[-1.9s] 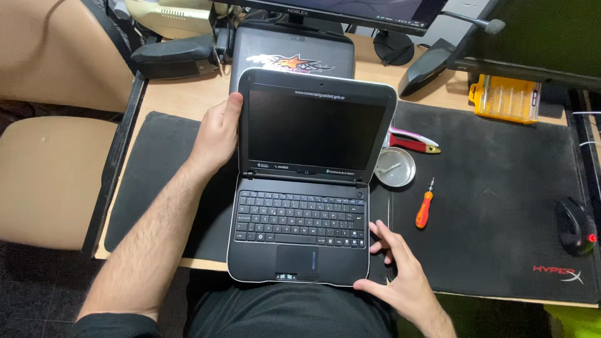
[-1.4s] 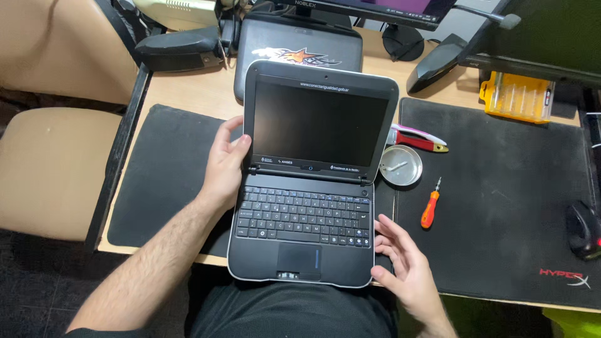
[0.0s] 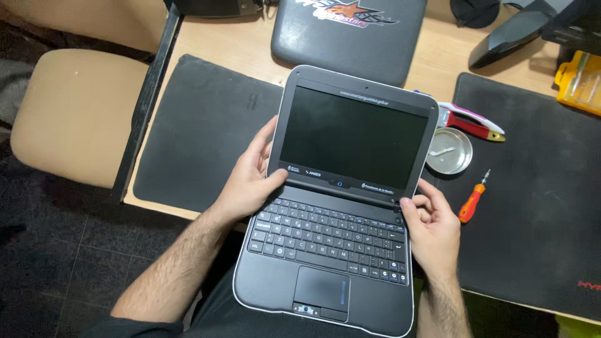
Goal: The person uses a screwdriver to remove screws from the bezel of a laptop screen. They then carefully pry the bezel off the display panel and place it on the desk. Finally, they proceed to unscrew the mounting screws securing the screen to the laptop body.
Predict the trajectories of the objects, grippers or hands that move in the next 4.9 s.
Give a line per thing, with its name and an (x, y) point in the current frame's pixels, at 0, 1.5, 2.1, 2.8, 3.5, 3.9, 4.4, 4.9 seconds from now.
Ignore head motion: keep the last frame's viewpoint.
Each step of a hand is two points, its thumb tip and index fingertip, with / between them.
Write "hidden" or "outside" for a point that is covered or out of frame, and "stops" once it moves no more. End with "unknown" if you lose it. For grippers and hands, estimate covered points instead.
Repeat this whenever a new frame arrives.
small laptop with white lid and black keyboard: (336, 195) (326, 253) (327, 251) (329, 244) stops
orange screwdriver: (472, 201) (472, 201) (472, 201) (473, 199) (317, 110) (312, 111) (303, 116) (296, 116)
left hand: (286, 170)/(280, 118) (260, 208)/(268, 185) (265, 215)/(272, 185) (296, 178)/(296, 152) (298, 151)/(294, 131) (292, 140)/(293, 134) (289, 138)/(291, 134) (300, 137)/(296, 133)
right hand: (405, 202)/(416, 182) (388, 256)/(404, 213) (388, 252)/(404, 213) (458, 208)/(479, 196) (307, 119)/(312, 83) (304, 116)/(308, 92) (301, 111)/(293, 98) (291, 113)/(287, 99)

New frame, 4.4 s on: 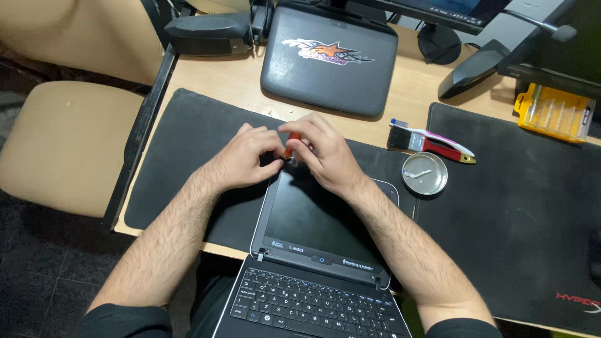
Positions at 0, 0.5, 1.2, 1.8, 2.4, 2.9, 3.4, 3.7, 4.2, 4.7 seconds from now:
left hand: (279, 165)/(280, 161) (289, 163)/(285, 160) (287, 167)/(277, 160) (290, 168)/(282, 161) (290, 168)/(282, 159) (293, 170)/(283, 162) (276, 165)/(281, 162) stops
right hand: (290, 140)/(282, 128) (280, 142)/(276, 129) (275, 152)/(277, 135) (288, 130)/(276, 130) (285, 135)/(283, 128) (291, 130)/(275, 128) (292, 132)/(289, 128) (294, 132)/(290, 126) (303, 124)/(290, 125) (295, 132)/(293, 125)

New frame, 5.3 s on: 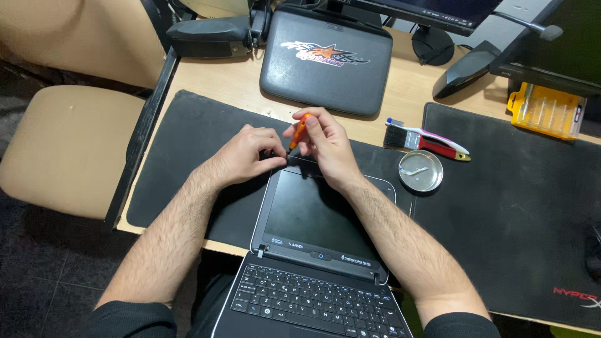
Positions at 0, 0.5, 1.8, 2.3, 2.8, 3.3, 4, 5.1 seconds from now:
orange screwdriver: (300, 132) (334, 171) (423, 173) (419, 175) (421, 174) (422, 174) (416, 176) (413, 176)
left hand: (286, 164)/(283, 160) (314, 168)/(313, 175) (371, 195)/(376, 186) stops
right hand: (310, 116)/(295, 115) (314, 173)/(316, 167) (406, 172)/(409, 167) (401, 172)/(405, 176) (405, 172)/(408, 177) (405, 172)/(409, 176) (403, 179)/(422, 166) (426, 164)/(413, 162)

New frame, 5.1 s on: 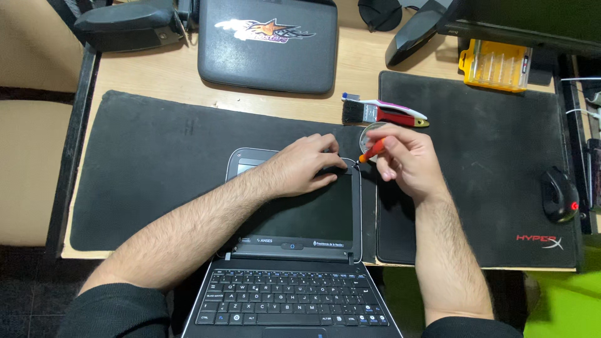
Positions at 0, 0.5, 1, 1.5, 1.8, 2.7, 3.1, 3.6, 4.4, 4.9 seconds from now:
orange screwdriver: (374, 150) (376, 151) (370, 151) (374, 149) (370, 149) (378, 145) (379, 142) (388, 138) (408, 122) (372, 229)
right hand: (385, 137)/(373, 136) (378, 145)/(378, 136) (380, 138)/(366, 137) (388, 133)/(366, 129) (383, 135)/(366, 135) (372, 149)/(364, 132) (380, 138)/(368, 129) (397, 128)/(382, 121) (386, 129)/(398, 127) (354, 236)/(367, 213)

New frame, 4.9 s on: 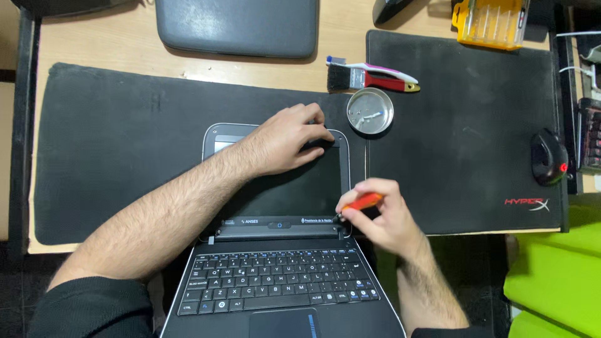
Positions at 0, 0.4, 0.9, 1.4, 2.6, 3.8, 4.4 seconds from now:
orange screwdriver: (362, 203) (363, 216) (359, 226) (359, 225) (365, 238) (361, 230) (363, 231)
right hand: (344, 211)/(356, 187) (344, 222)/(358, 202) (343, 229)/(355, 215) (344, 230)/(356, 215) (380, 253)/(364, 219) (372, 235)/(354, 232) (359, 229)/(370, 223)

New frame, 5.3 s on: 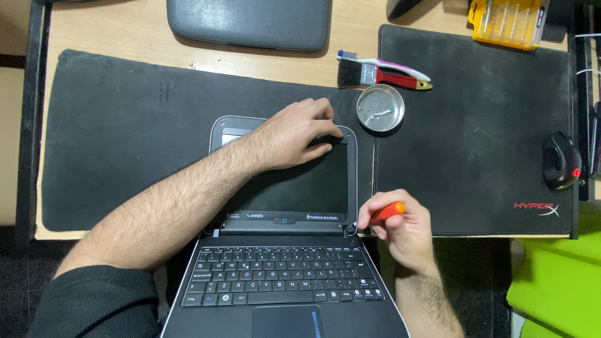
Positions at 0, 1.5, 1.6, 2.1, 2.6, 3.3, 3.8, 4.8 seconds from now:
orange screwdriver: (384, 213) (427, 131) (424, 118) (416, 113) (342, 165) (218, 200) (220, 202) hidden
left hand: (331, 146)/(335, 136) (330, 146)/(335, 134) (330, 146)/(335, 135) (331, 146)/(337, 135) (287, 124)/(282, 121) (257, 108)/(256, 105) stops
right hand: (395, 218)/(371, 207) (392, 132)/(415, 123) (396, 118)/(407, 113) (396, 106)/(406, 105) (317, 173)/(327, 154) (211, 219)/(210, 202) (214, 219)/(212, 204) (210, 253)/(194, 247)

